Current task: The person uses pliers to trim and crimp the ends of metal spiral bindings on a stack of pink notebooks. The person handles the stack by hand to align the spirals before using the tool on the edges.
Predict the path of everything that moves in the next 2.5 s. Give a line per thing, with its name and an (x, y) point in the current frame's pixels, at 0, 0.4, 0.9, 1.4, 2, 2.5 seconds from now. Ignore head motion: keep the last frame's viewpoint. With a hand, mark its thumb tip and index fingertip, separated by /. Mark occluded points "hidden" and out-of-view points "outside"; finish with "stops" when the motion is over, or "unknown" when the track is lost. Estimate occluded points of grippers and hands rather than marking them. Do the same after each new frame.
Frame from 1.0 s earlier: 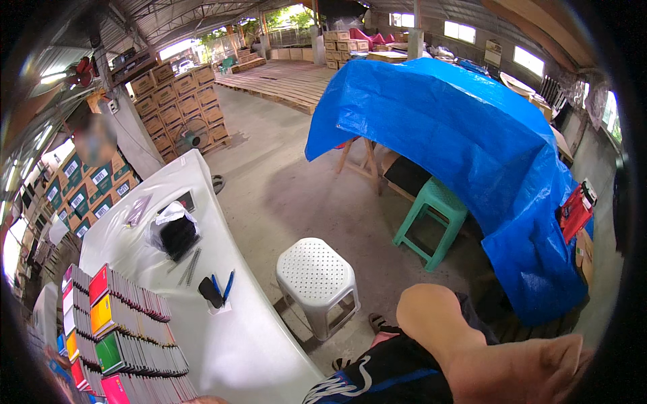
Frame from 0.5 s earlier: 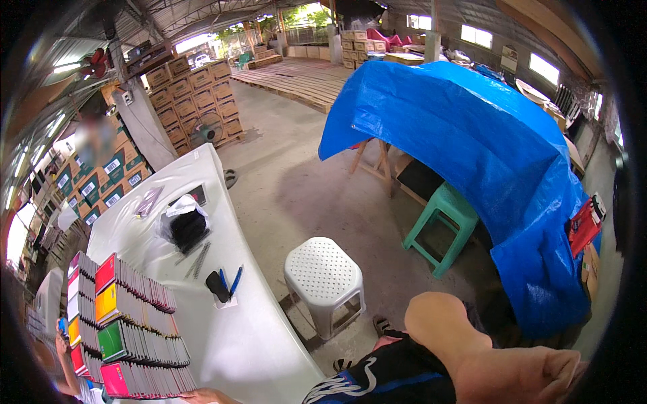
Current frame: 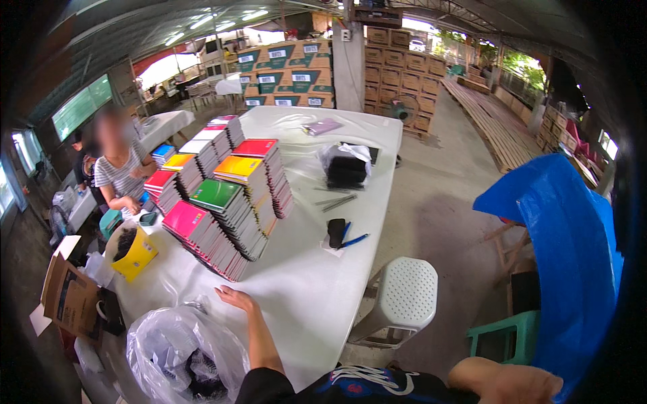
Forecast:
left hand: (225, 285)/(217, 287) (333, 296)/(323, 287) (407, 252)/(383, 230) (525, 260)/(523, 229) (540, 282)/(547, 271) (520, 330)/(524, 337)

